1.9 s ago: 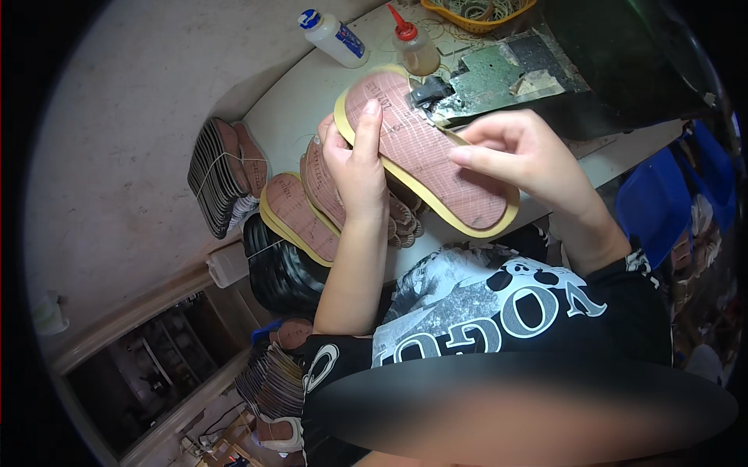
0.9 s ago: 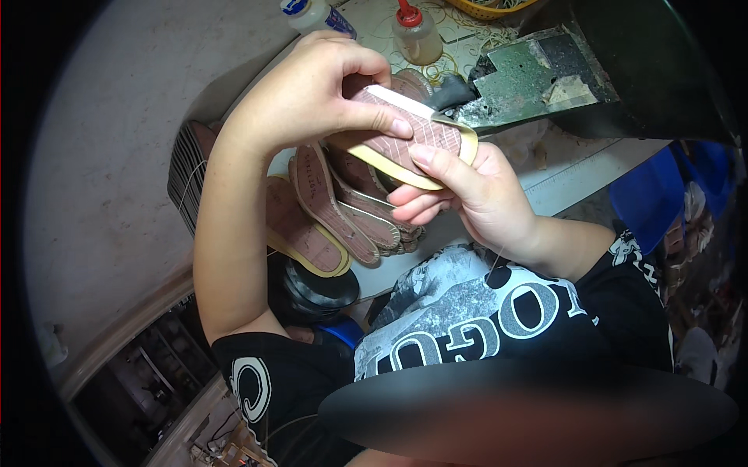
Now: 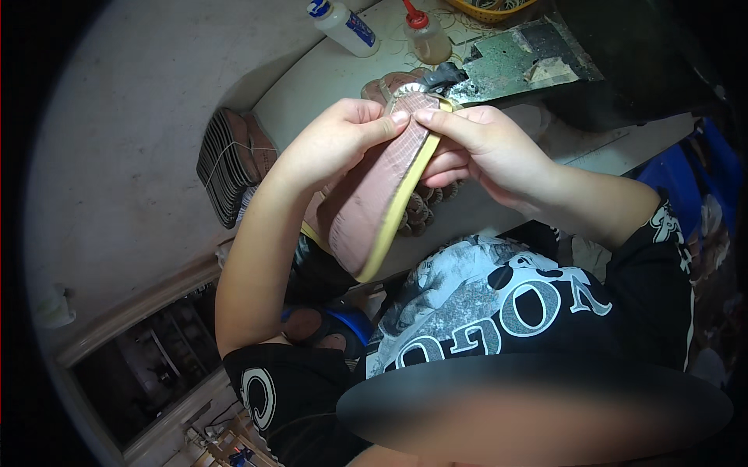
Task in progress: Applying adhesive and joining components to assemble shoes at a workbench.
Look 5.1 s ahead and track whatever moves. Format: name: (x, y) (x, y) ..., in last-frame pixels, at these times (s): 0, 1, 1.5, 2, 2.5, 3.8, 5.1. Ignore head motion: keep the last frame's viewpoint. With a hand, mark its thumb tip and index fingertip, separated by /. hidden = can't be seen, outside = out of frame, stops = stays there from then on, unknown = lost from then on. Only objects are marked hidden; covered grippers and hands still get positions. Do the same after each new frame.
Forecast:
pink insole with beige wrapped edge: (380, 184) (411, 124) (396, 114) (389, 131) (415, 160) (351, 197) (402, 201)
left hand: (405, 119)/(402, 139) (410, 117)/(396, 99) (408, 113)/(394, 58) (401, 125)/(374, 118) (417, 123)/(405, 147) (346, 147)/(378, 153) (424, 209)/(396, 160)
right hand: (427, 111)/(411, 139) (436, 145)/(423, 161) (429, 161)/(414, 172) (444, 124)/(417, 150) (427, 157)/(417, 159) (414, 260)/(421, 252) (431, 168)/(422, 156)

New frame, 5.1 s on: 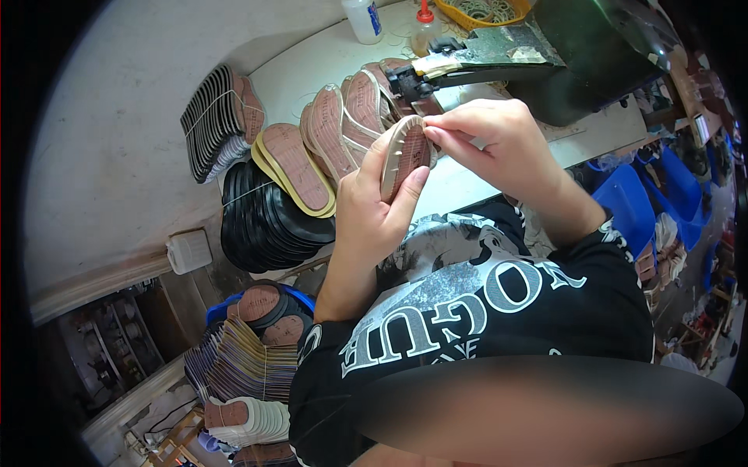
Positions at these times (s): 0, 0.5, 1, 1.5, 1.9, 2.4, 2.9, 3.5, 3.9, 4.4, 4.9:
pink insole with beige wrapped edge: (406, 161) (377, 156) (348, 129) (357, 110) (357, 96) (328, 119) (324, 120) (317, 126) (332, 123) (322, 120) (337, 111)
left hand: (424, 172)/(405, 124) (391, 163)/(370, 125) (399, 160)/(420, 143) (343, 126)/(333, 102) (365, 123)/(369, 110) (319, 127)/(346, 112) (321, 129)/(349, 125) (305, 130)/(337, 131) (316, 128)/(349, 138) (313, 124)/(354, 140) (329, 117)/(341, 110)
right hand: (438, 133)/(432, 120) (439, 78)/(450, 83) (448, 136)/(435, 166) (437, 156)/(426, 155) (409, 159)/(406, 156) (399, 159)/(397, 134) (391, 176)/(388, 172) (380, 189)/(381, 162) (387, 194)/(393, 177) (388, 189)/(395, 161) (401, 163)/(372, 129)

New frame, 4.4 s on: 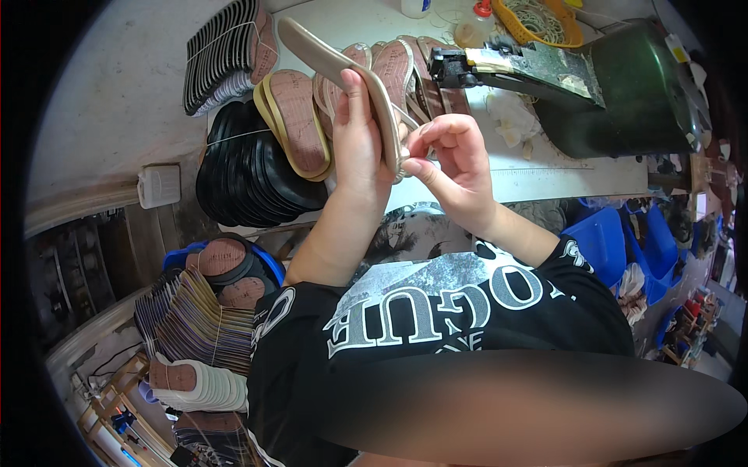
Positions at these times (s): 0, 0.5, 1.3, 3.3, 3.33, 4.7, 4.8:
pink insole with beige wrapped edge: (356, 74) (376, 69) (236, 125) (362, 113) (363, 112) (350, 107) (358, 104)
white glue bottle with blue cap: (416, 6) (416, 6) outside outside outside outside outside
left hand: (343, 75)/(381, 106) (363, 74)/(375, 71) (215, 155)/(206, 125) (370, 128)/(345, 71) (371, 129)/(347, 71) (343, 111)/(334, 73) (352, 112)/(339, 70)
right hand: (408, 169)/(424, 141) (428, 146)/(414, 101) outside (384, 14)/outside (384, 16)/outside outside (367, 23)/outside

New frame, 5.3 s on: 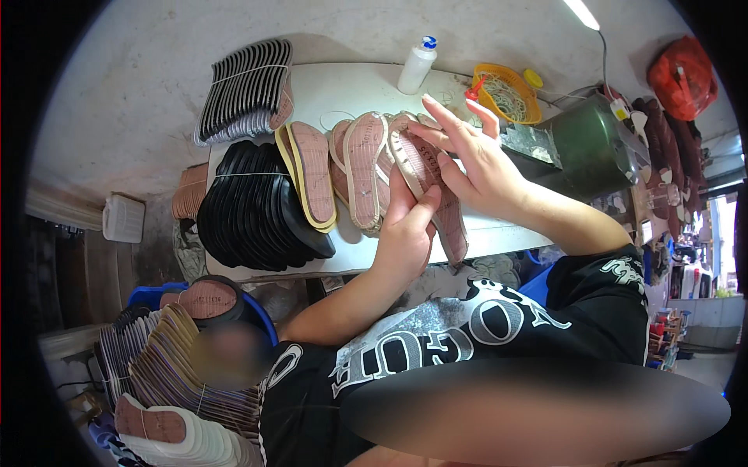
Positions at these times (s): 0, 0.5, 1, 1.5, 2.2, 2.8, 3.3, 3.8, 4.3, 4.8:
pink insole with beige wrapped edge: (430, 183) (452, 193) (457, 194) (460, 195) (427, 192) (467, 211) (473, 203) (465, 200) stops
left hand: (433, 189)/(415, 145) (458, 201)/(436, 158) (467, 204)/(453, 161) (448, 189)/(443, 162) (418, 150)/(428, 144) (450, 168)/(464, 185) (454, 161)/(461, 179) (459, 173)/(448, 176) (465, 179)/(451, 180) (462, 179)/(447, 180)
right hand: (448, 163)/(428, 104) (486, 194)/(474, 148) (478, 195)/(462, 157) (487, 232)/(479, 201) (512, 184)/(500, 175) (513, 175)/(491, 214) (513, 178)/(490, 195) (498, 180)/(484, 185) (505, 177)/(491, 191) (499, 175)/(489, 185)

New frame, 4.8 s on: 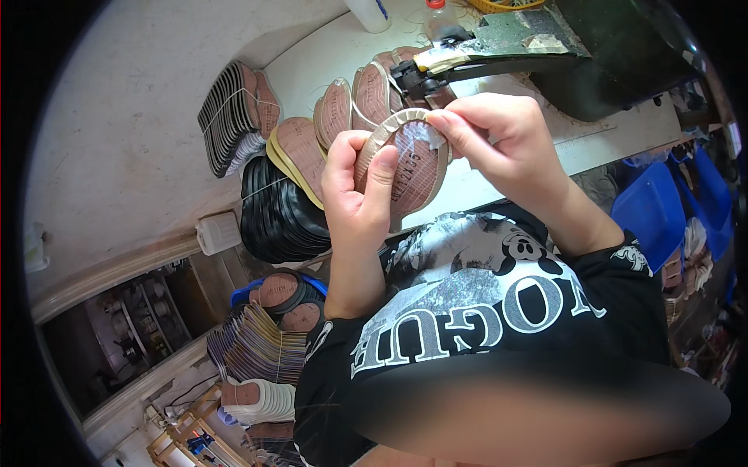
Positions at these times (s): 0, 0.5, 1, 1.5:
pink insole with beige wrapped edge: (409, 172) (409, 181) (409, 184) (415, 205)
left hand: (391, 149)/(385, 151) (380, 154)/(382, 152) (392, 162)/(385, 162) (418, 169)/(424, 168)
right hand: (440, 122)/(447, 133) (450, 130)/(432, 151) (457, 147)/(446, 156) (434, 163)/(439, 173)

